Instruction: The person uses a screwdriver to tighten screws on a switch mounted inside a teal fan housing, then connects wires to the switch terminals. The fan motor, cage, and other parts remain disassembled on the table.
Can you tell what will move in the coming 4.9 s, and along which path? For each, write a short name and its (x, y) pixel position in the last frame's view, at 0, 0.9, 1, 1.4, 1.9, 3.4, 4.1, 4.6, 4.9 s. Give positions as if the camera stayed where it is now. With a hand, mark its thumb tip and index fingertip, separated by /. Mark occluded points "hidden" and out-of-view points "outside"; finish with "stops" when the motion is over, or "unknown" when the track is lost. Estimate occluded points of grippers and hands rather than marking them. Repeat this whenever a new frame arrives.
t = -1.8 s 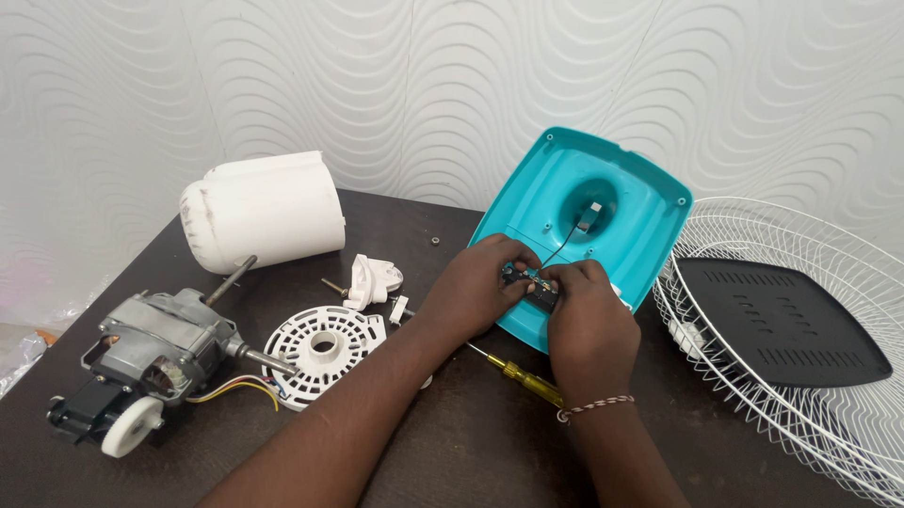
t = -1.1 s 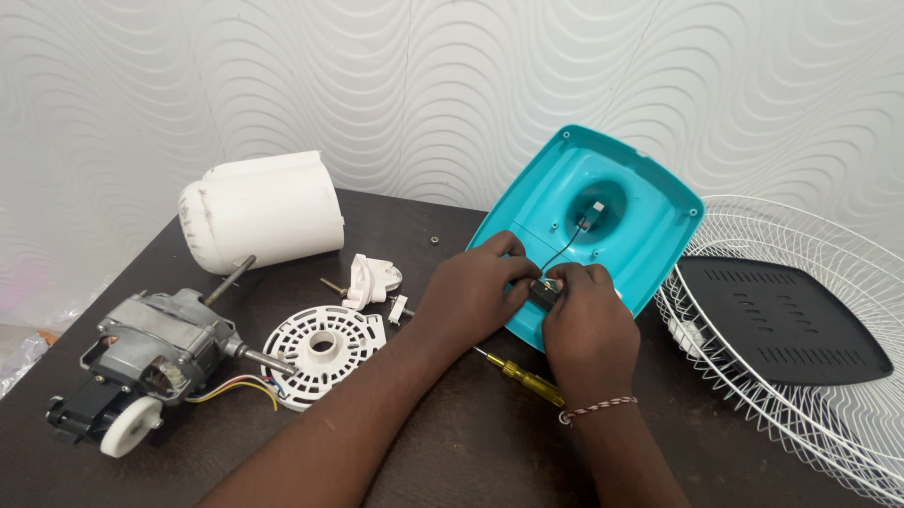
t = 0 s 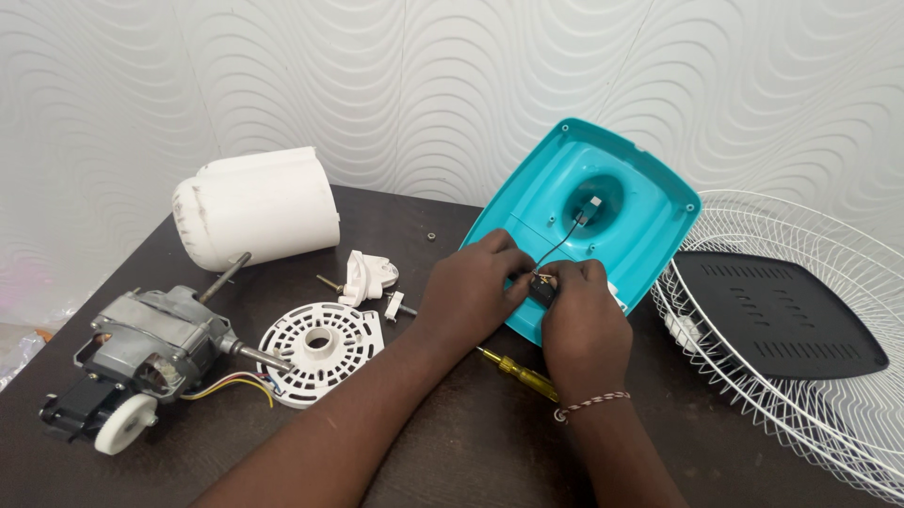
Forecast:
left hand: (530, 281)/(528, 270) (535, 271)/(533, 265) (528, 270)/(532, 265) (525, 269)/(525, 264) (531, 270)/(525, 263) (532, 268)/(525, 265) (530, 271)/(528, 268) (527, 277)/(522, 264) (552, 301)/(553, 275)
right hand: (560, 291)/(548, 277) (558, 284)/(548, 276) (560, 284)/(548, 273) (559, 277)/(555, 261) (557, 284)/(545, 272) (554, 274)/(559, 260) (563, 273)/(582, 248) (646, 258)/(654, 249) (646, 258)/(650, 254)

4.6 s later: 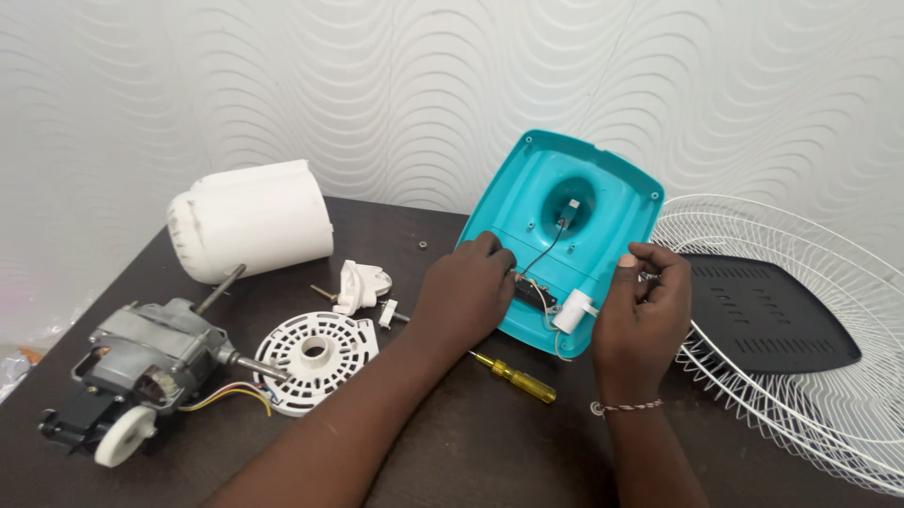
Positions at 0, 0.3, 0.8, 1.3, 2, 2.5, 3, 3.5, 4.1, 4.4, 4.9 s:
white cylindrical capacitor with wires: (572, 312) (572, 312) (572, 311) (575, 315) (547, 255) (533, 247) (529, 239) (520, 226) (513, 221) (513, 224) (519, 231)
left hand: (513, 280)/(509, 268) (539, 302)/(538, 277) (573, 332)/(553, 300) (574, 332)/(565, 301) (565, 260)/(533, 242) (546, 247)/(515, 242) (536, 242)/(515, 225) (525, 235)/(509, 210) (522, 231)/(507, 201) (522, 234)/(506, 204) (525, 240)/(512, 212)
right hand: (626, 258)/(633, 248) (626, 258)/(630, 254) (625, 261)/(629, 257) (636, 264)/(637, 258) (628, 265)/(629, 260) (612, 267)/(617, 259) (587, 277)/(590, 251) (559, 280)/(560, 266) (559, 298)/(550, 280) (554, 305)/(544, 288) (551, 298)/(549, 271)

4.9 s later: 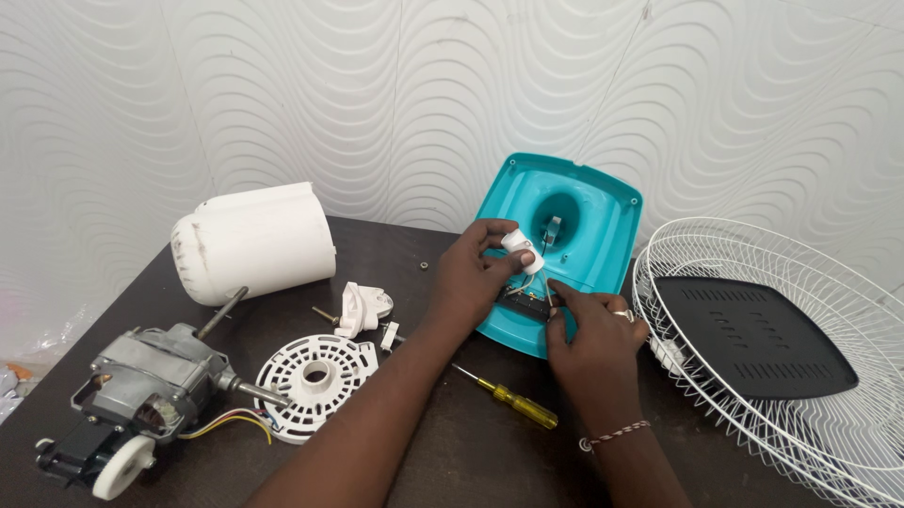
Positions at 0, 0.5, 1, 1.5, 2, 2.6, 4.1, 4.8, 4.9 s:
left hand: (527, 259)/(514, 231) (534, 260)/(521, 239) (533, 261)/(518, 244) (529, 259)/(515, 244) (528, 260)/(514, 248) (531, 262)/(513, 249) (508, 241)/(496, 231) stops
right hand: (553, 317)/(550, 290) (544, 326)/(556, 304) (564, 307)/(568, 304) (549, 304)/(560, 295) (553, 300)/(559, 293) (565, 293)/(569, 290) (555, 299)/(570, 301) (567, 304)/(579, 310) (566, 305)/(577, 309)

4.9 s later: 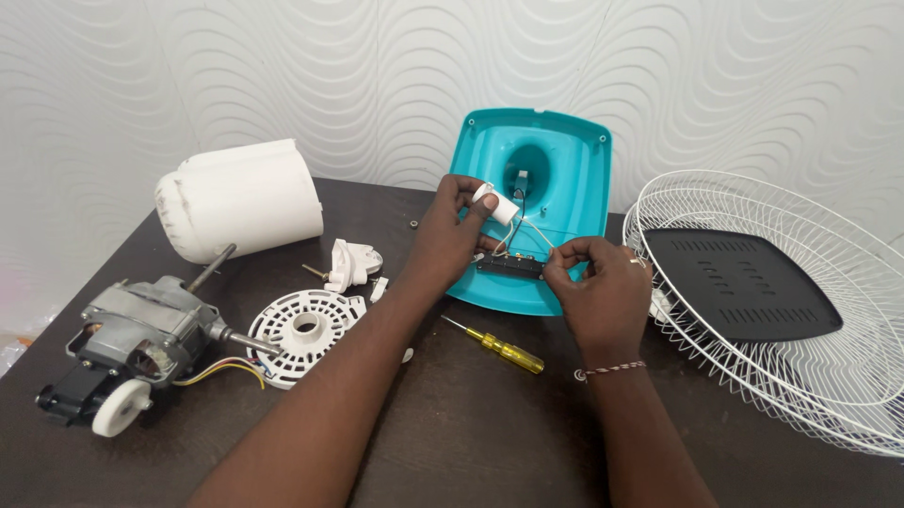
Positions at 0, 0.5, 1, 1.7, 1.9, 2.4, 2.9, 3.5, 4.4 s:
white cylindrical capacitor with wires: (497, 205) (496, 202) (497, 204) (495, 202) (496, 203) (501, 206) (512, 212) (510, 204) (515, 210)
left hand: (492, 196)/(484, 191) (490, 194)/(483, 187) (492, 195)/(485, 188) (490, 194)/(482, 186) (491, 196)/(482, 189) (498, 201)/(490, 187) (512, 208)/(499, 192) (507, 203)/(493, 192) (512, 209)/(499, 200)
right hand: (549, 259)/(561, 263) (552, 256)/(561, 262) (551, 261)/(561, 259) (557, 243)/(567, 249) (571, 239)/(576, 245) (546, 244)/(549, 228) (539, 255)/(544, 250) (537, 229)/(540, 221) (541, 232)/(537, 228)

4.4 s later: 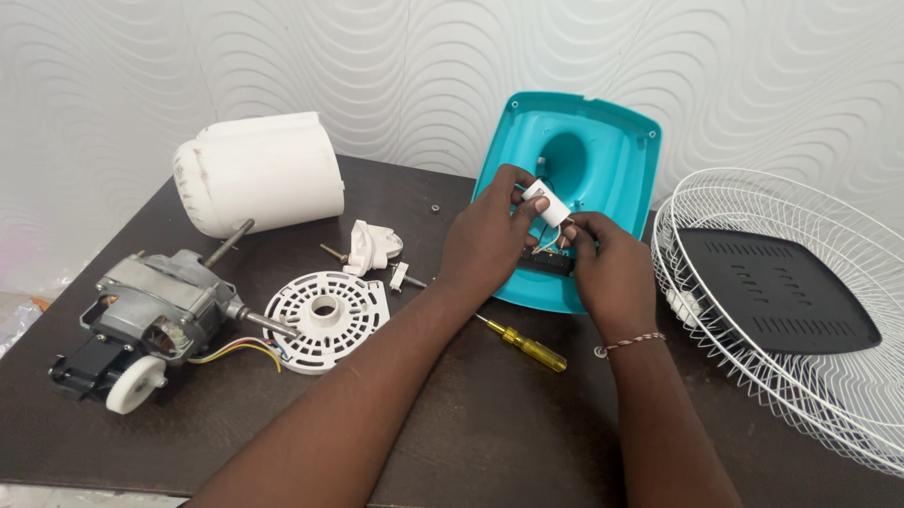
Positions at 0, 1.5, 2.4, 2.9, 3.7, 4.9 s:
white cylindrical capacitor with wires: (547, 203) (546, 203) (545, 204) (544, 203) (539, 198) (532, 192)
left hand: (544, 202)/(530, 191) (544, 199)/(531, 191) (542, 200)/(530, 190) (540, 200)/(530, 189) (533, 191)/(524, 186) (524, 183)/(515, 178)
right hand: (571, 227)/(566, 222) (577, 227)/(580, 219) (569, 230)/(578, 227) (569, 229)/(575, 223) (556, 245)/(565, 224) (559, 261)/(578, 232)

